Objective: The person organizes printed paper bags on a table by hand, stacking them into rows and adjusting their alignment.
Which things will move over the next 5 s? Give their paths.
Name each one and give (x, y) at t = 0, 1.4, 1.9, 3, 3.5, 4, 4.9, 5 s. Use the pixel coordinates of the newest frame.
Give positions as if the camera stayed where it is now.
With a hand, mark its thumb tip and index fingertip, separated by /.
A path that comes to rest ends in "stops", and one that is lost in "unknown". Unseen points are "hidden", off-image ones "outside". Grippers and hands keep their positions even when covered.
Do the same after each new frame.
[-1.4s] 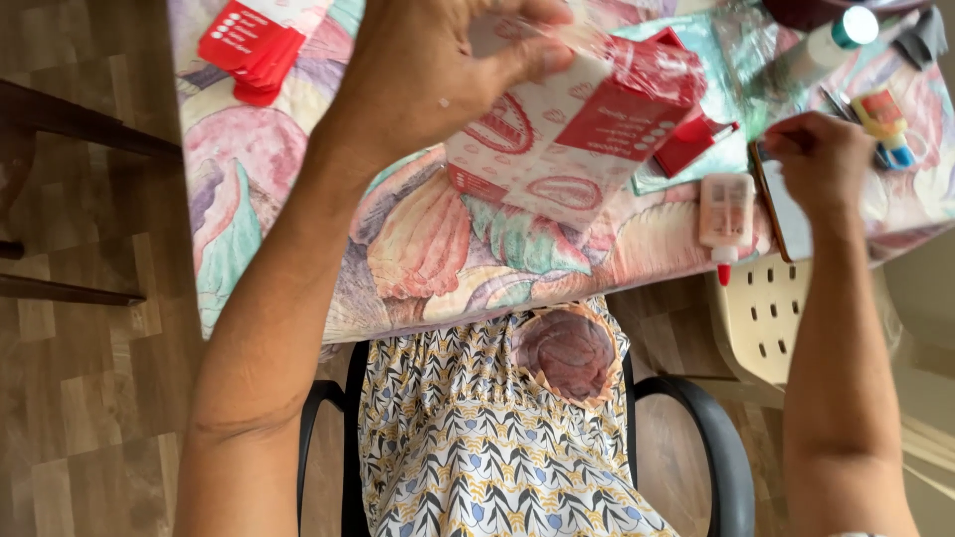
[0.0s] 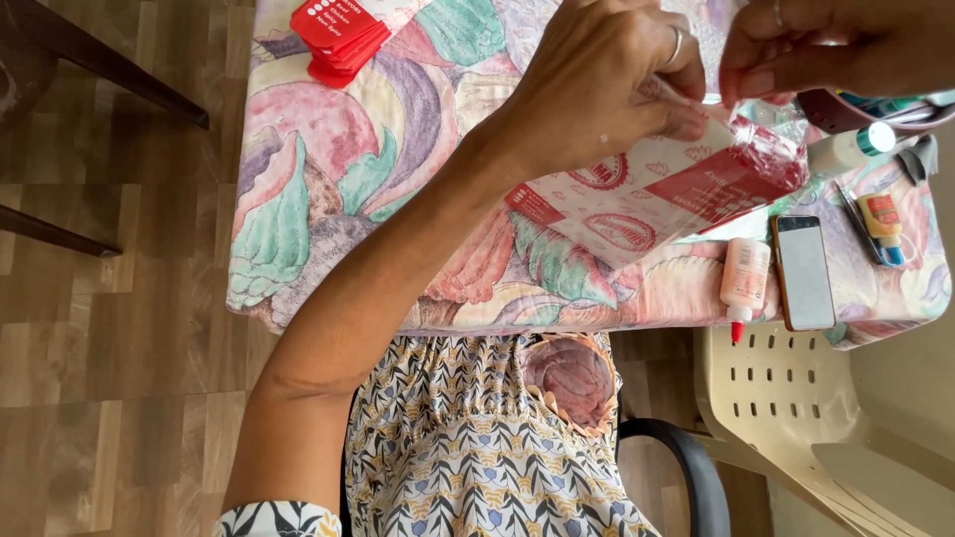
plastic-wrapped pack of shawarma bags: (657, 182) (537, 174) (529, 173) (522, 175) (534, 185) (534, 187) (641, 24) (641, 24)
stack of red and white shawarma bags: (355, 27) (355, 27) (355, 27) (355, 27) (355, 27) (355, 27) outside outside
left hand: (711, 138)/(683, 110) (571, 90)/(556, 38) (520, 149)/(529, 106) (452, 103)/(426, 41) (491, 124)/(440, 106) (444, 93)/(436, 128) (389, 67)/outside (391, 64)/outside
right hand: (750, 84)/(732, 98) (649, 169)/(663, 144) (554, 173)/(562, 125) (597, 162)/(637, 108) (620, 161)/(640, 171) (602, 165)/(628, 138) (726, 10)/(756, 5) (718, 18)/outside

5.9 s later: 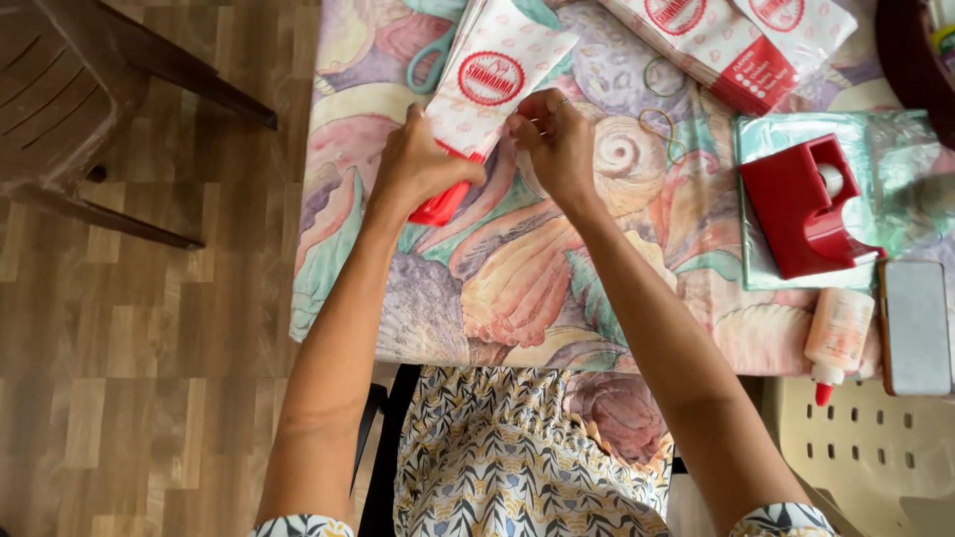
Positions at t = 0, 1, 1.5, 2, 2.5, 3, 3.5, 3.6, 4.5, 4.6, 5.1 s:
plastic-wrapped pack of shawarma bags: (728, 33) (728, 33) (762, 41) (739, 97) stops
stack of red and white shawarma bags: (480, 101) (499, 266) (497, 257) (522, 235) (550, 143) (516, 149) (514, 156) (520, 161) (574, 233) (566, 235) (428, 216)
left hand: (478, 181)/(437, 129) (421, 310)/(443, 236) (424, 316)/(441, 214) (451, 245)/(463, 198) (490, 203)/(476, 109) (519, 200)/(438, 116) (468, 186)/(453, 159) (477, 195)/(454, 163) (545, 255)/(523, 230) (553, 281)/(539, 257) (425, 244)/(404, 196)
right hand: (516, 116)/(522, 119) (755, 110)/(768, 78) (676, 47)/(698, 70) (701, 215)/(699, 202) (754, 224)/(756, 201) (726, 149)/(737, 96) (567, 234)/(564, 217) (554, 233)/(548, 213) (595, 233)/(614, 225) (596, 243)/(621, 245) (524, 247)/(537, 187)

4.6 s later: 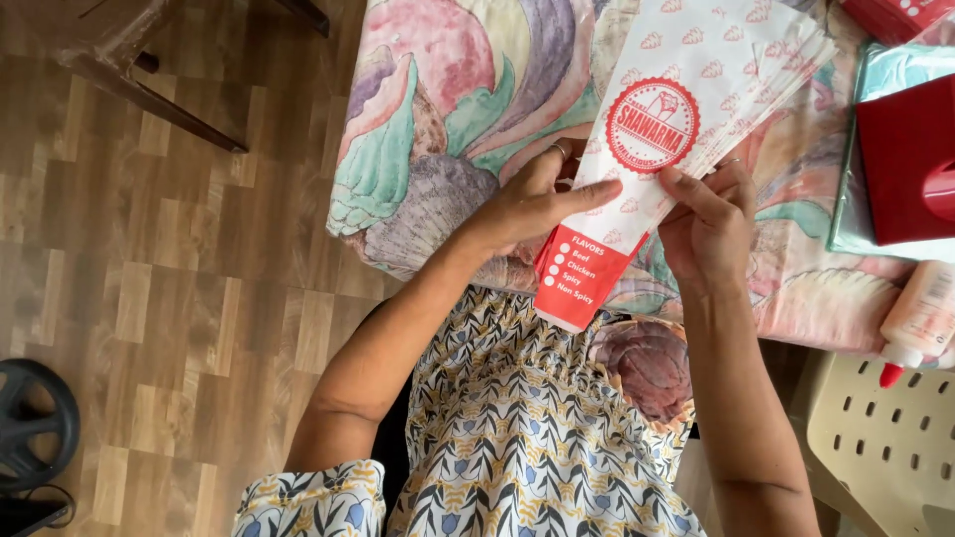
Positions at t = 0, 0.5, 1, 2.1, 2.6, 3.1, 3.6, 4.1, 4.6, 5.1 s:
stack of red and white shawarma bags: (645, 146) (511, 87) (428, 114) (436, 126) stops
single shawarma paper bag: hidden hidden hidden (511, 140) (545, 142) (542, 154) stops
left hand: (621, 196)/(602, 178) (484, 136)/(468, 77) (428, 147)/(366, 65) (512, 215)/(548, 162) (550, 9)/outside (593, 8)/(594, 15) (612, 17)/(615, 32) outside/(786, 9) (840, 53)/(835, 59) (846, 174)/(843, 181)
right hand: (670, 170)/(698, 176) (595, 153)/(620, 86) (628, 194)/(627, 177) (649, 277)/(659, 246) (661, 258)/(667, 237) (662, 263)/(668, 244) (661, 265)/(671, 241) (716, 225)/(741, 199) (753, 204)/(767, 206) (802, 312)/(813, 297)

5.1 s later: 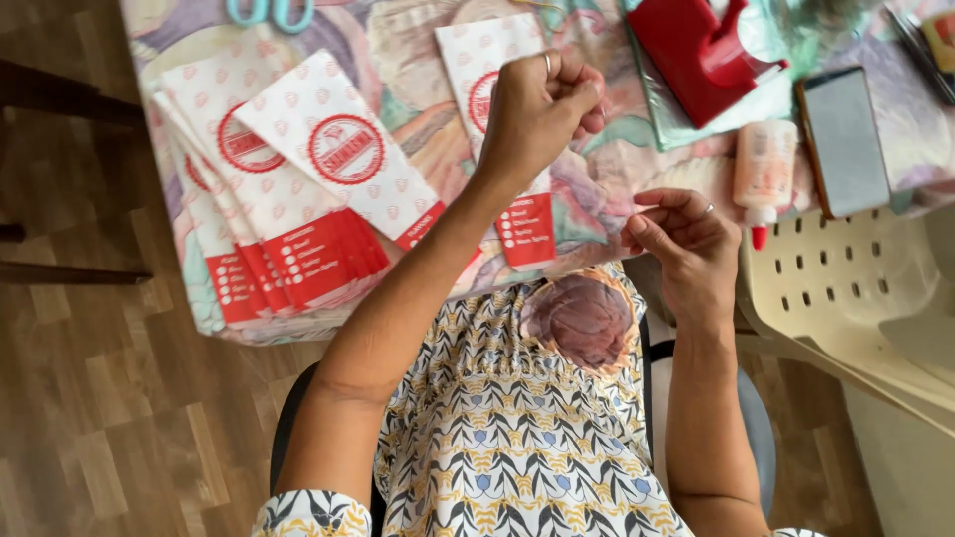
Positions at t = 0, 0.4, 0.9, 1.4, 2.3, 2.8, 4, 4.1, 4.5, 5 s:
strip of clear tape: (615, 186) (708, 255) (716, 263) (710, 284) (695, 277) (688, 283) hidden hidden (667, 277) (669, 263)
left hand: (599, 86)/(599, 93) (697, 180)/(699, 178) (708, 197)/(709, 200) (687, 232)/(689, 230) (686, 267)/(686, 263) (670, 255)/(670, 259) (658, 252)/(651, 255) (666, 258)/(661, 260) (664, 263)/(659, 265) (661, 251)/(650, 252)
right hand: (632, 220)/(638, 202) (709, 283)/(719, 273) (725, 304)/(734, 292) (742, 329)/(749, 301) (701, 276)/(711, 265) (710, 277)/(707, 282) (708, 286)/(695, 287) (710, 271)/(706, 269) (683, 269)/(673, 276) (686, 262)/(683, 258)

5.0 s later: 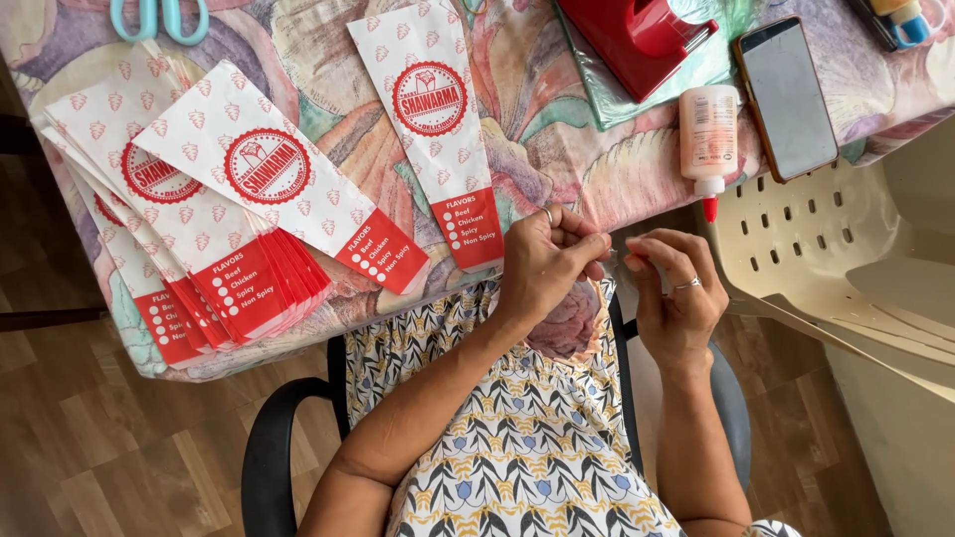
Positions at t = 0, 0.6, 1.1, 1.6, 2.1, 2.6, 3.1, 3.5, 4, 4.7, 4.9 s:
strip of clear tape: (616, 251) (608, 252) (601, 253) (602, 249) (597, 268) (601, 268) (607, 280) (612, 256) (608, 251) (598, 272) hidden
left hand: (608, 238)/(598, 240) (587, 235)/(582, 234) (593, 226)/(579, 232) (590, 230)/(578, 231) (580, 259)/(594, 256) (570, 264)/(594, 253) (608, 276)/(608, 271) (605, 271)/(607, 262) (600, 264)/(601, 263) (584, 261)/(578, 269) (567, 259)/(567, 268)
right hand: (633, 249)/(629, 245) (635, 259)/(625, 265) (599, 272)/(628, 253) (597, 266)/(617, 247) (588, 277)/(598, 259) (614, 283)/(620, 275) (605, 283)/(610, 280) (609, 280)/(609, 274) (608, 275)/(602, 269) (606, 282)/(606, 279) (615, 278)/(615, 276)

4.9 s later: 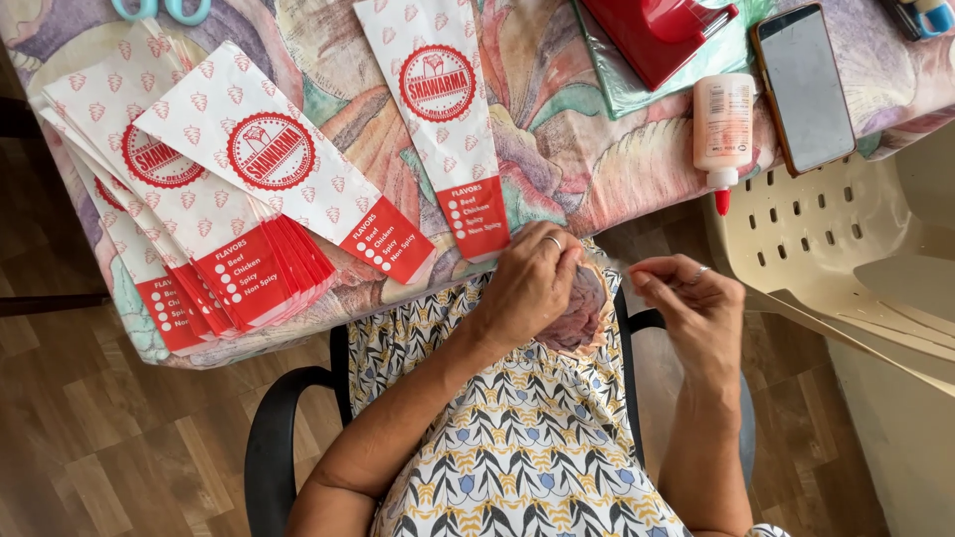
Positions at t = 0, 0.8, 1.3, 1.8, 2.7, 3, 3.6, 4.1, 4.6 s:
left hand: (578, 250)/(578, 259) (587, 261)/(583, 262) (593, 264)/(589, 266) (592, 256)/(582, 263) (586, 236)/(582, 241) (570, 155)/(566, 163) (536, 155)/(540, 161) (541, 177)/(542, 180) (538, 186)/(539, 187)
right hand: (627, 271)/(627, 269) (740, 45)/(737, 54) outside outside outside (598, 165)/(575, 132) (663, 123)/(671, 118) (714, 59)/(723, 59) (711, 55)/(711, 45)

